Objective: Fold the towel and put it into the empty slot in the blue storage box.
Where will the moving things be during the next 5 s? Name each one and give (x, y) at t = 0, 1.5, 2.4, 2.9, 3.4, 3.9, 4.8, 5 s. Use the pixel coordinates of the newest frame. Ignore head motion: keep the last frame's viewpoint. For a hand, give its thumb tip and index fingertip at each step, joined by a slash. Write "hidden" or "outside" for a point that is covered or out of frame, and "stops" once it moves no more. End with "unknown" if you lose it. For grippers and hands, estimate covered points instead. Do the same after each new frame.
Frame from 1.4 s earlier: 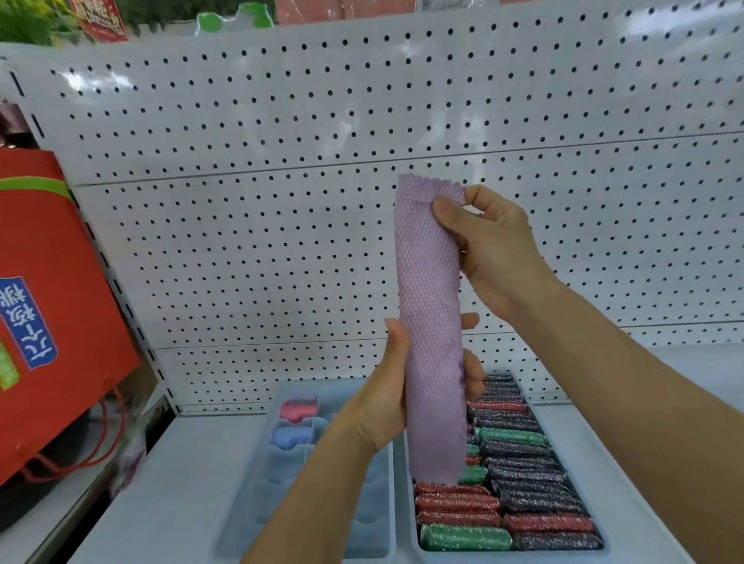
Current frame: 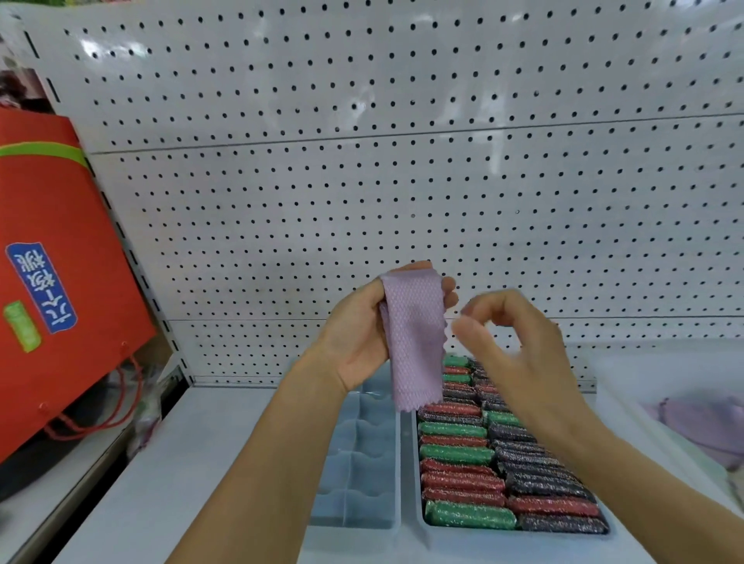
lilac mesh towel: (415, 337) (439, 344) (309, 371) (297, 384) (293, 430) (288, 440) stops
left hand: (409, 280)/(435, 273) (412, 358)/(417, 336) (297, 362)/(316, 369) (287, 395)/(278, 382) (283, 441)/(292, 409) (274, 441)/(277, 397) (423, 436)/(421, 411) (564, 431)/(554, 405)
right hand: (449, 324)/(461, 319) (431, 341)/(410, 347) (335, 371)/(306, 380) (291, 395)/(300, 376) (298, 429)/(299, 423) (296, 431)/(300, 428) (465, 439)/(460, 419) (624, 447)/(603, 427)

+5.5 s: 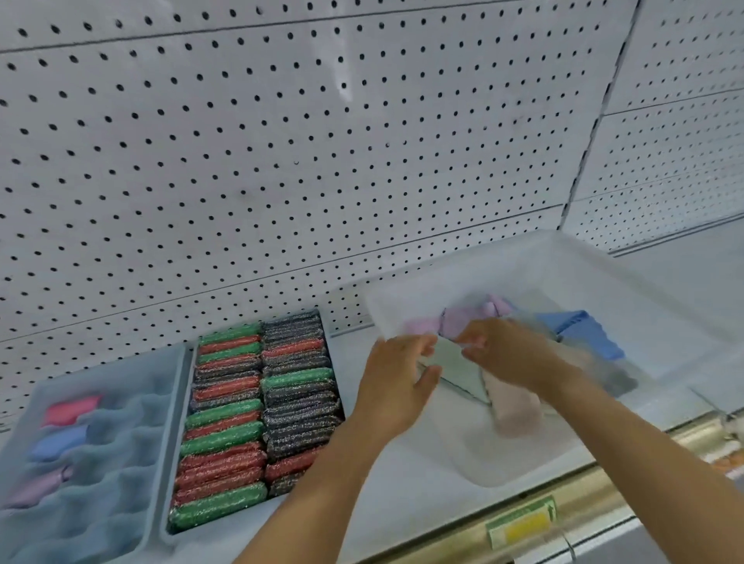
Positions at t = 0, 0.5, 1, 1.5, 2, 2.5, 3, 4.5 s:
pale green towel: (457, 366) (460, 369) (351, 298) (161, 385) (64, 422) (79, 455) (48, 436) (17, 521)
left hand: (435, 361)/(434, 341) (439, 368)/(437, 333) (348, 325)/(346, 343) (118, 384)/(105, 331) (31, 390)/(37, 390) outside/(77, 407) (3, 422)/(14, 403) outside
right hand: (465, 345)/(468, 346) (436, 353)/(441, 348) (327, 271)/(358, 269) (122, 367)/(132, 358) (30, 395)/(46, 384) (117, 395)/(44, 443) (53, 412)/(40, 401) (9, 530)/(16, 519)

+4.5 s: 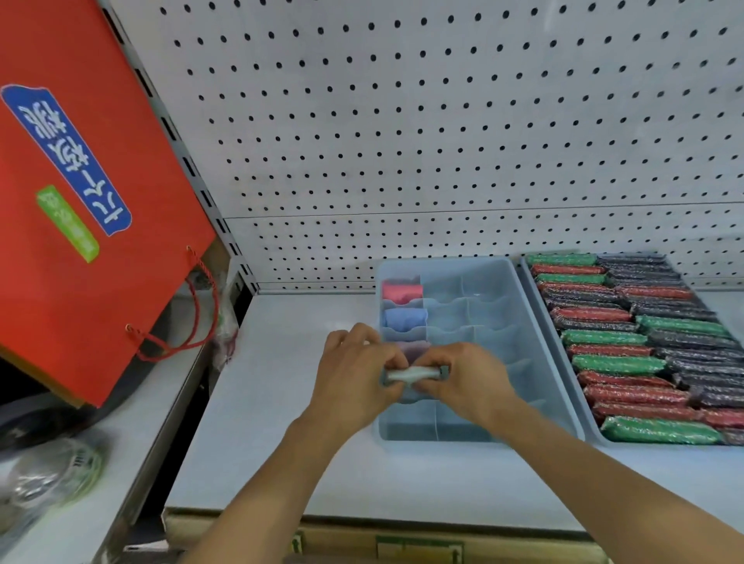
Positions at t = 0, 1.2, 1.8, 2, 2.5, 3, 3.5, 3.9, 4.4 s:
pale green towel: (413, 374) (406, 387) stops
left hand: (411, 380)/(411, 362) (387, 366)/(402, 348) (623, 384)/(607, 355) outside outside outside outside (706, 252)/(733, 242) outside
right hand: (413, 379)/(413, 373) (413, 375)/(401, 372) (674, 394)/(658, 369) outside outside outside outside outside outside

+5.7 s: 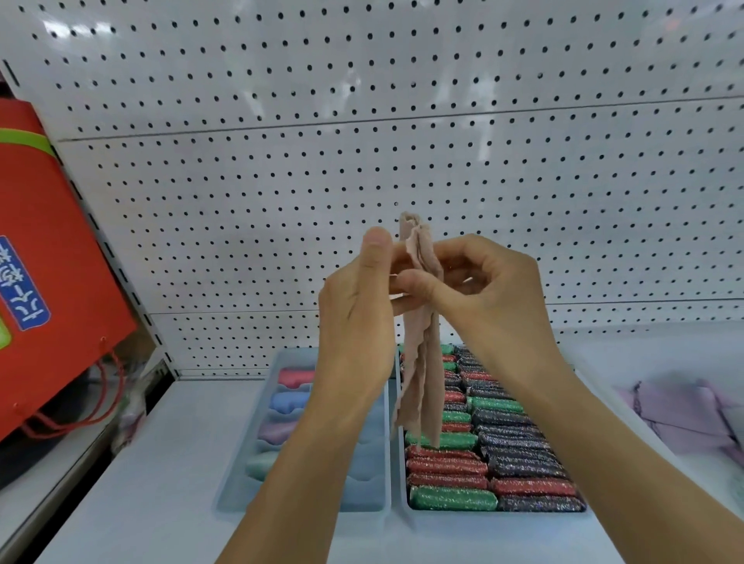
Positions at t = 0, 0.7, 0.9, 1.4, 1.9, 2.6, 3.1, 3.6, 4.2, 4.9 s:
beige towel: (421, 331) (464, 306) (475, 310) (436, 359) (430, 364) (425, 360) (418, 384) (366, 359) (270, 402) (256, 495)
left hand: (383, 230)/(434, 252) (495, 328)/(489, 331) (485, 335)/(508, 358) (421, 310)/(442, 318) (420, 312)/(432, 299) (404, 322)/(424, 323) (387, 331)/(425, 364) (348, 351)/(361, 341) (254, 416)/(273, 387) (252, 483)/(259, 475)
right hand: (402, 273)/(412, 262) (465, 185)/(467, 195) (473, 191)/(474, 191) (458, 331)/(453, 313) (462, 386)/(426, 376) (430, 317)/(418, 321) (442, 359)/(422, 378) (375, 353)/(366, 346) (281, 408)/(273, 393) (258, 484)/(263, 470)

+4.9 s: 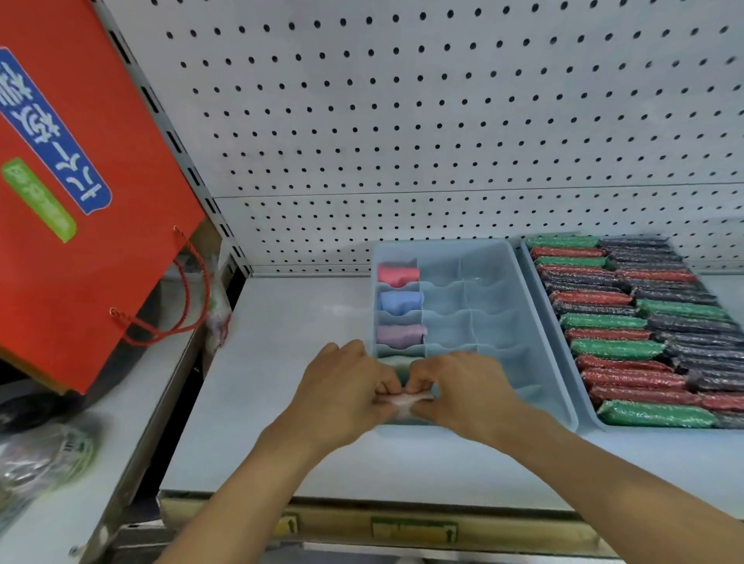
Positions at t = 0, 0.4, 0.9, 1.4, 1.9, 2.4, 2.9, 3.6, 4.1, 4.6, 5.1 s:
beige towel: (403, 402) (399, 409) (402, 409) (402, 410) (410, 410) (419, 409) stops
lilac mesh towel: outside outside outside outside outside outside outside outside outside (729, 171) (713, 172)
left hand: (407, 393)/(405, 383) (379, 386)/(377, 343) (378, 385)/(376, 341) (380, 385)/(376, 340) (512, 374)/(494, 340) outside outside outside outside outside outside
right hand: (405, 392)/(403, 376) (410, 387)/(398, 383) (398, 395)/(416, 395) (395, 397)/(408, 395) (544, 386)/(529, 351) outside outside outside outside outside outside

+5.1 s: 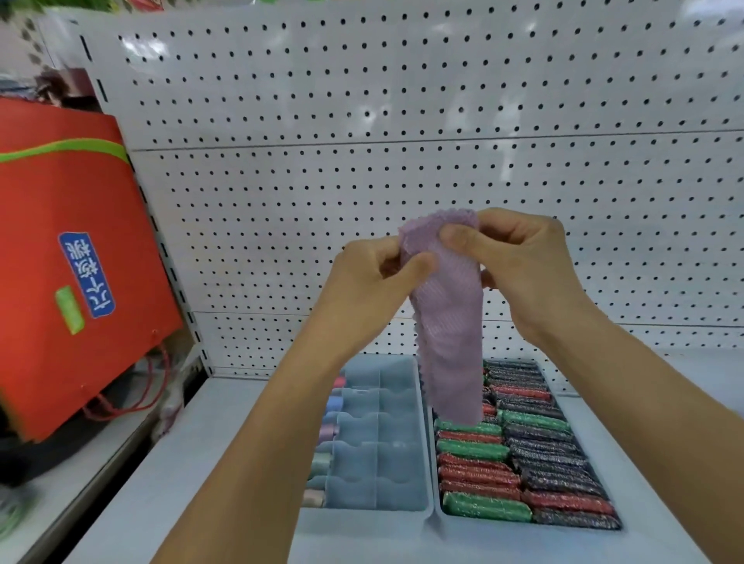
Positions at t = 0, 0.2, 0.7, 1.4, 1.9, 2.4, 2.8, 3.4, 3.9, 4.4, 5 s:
lilac mesh towel: (448, 316) (448, 331) (445, 304) (436, 364) (453, 355) (455, 368) (444, 374) (395, 356) (356, 343) (368, 381) (369, 392)
left hand: (434, 249)/(423, 268) (429, 231)/(427, 264) (440, 320)/(446, 339) (435, 321)/(420, 328) (464, 322)/(457, 331) (427, 335)/(445, 337) (436, 351)/(447, 364) (367, 349)/(384, 347) (334, 348)/(343, 332) (349, 372)/(350, 364) (350, 378)/(342, 382)
right hand: (444, 230)/(442, 226) (441, 231)/(442, 232) (462, 215)/(458, 219) (477, 375)/(445, 364) (448, 312)/(440, 317) (455, 344)/(453, 337) (470, 352)/(460, 367) (405, 355)/(402, 346) (353, 343)/(351, 325) (371, 372)/(368, 365) (376, 377)/(375, 377)

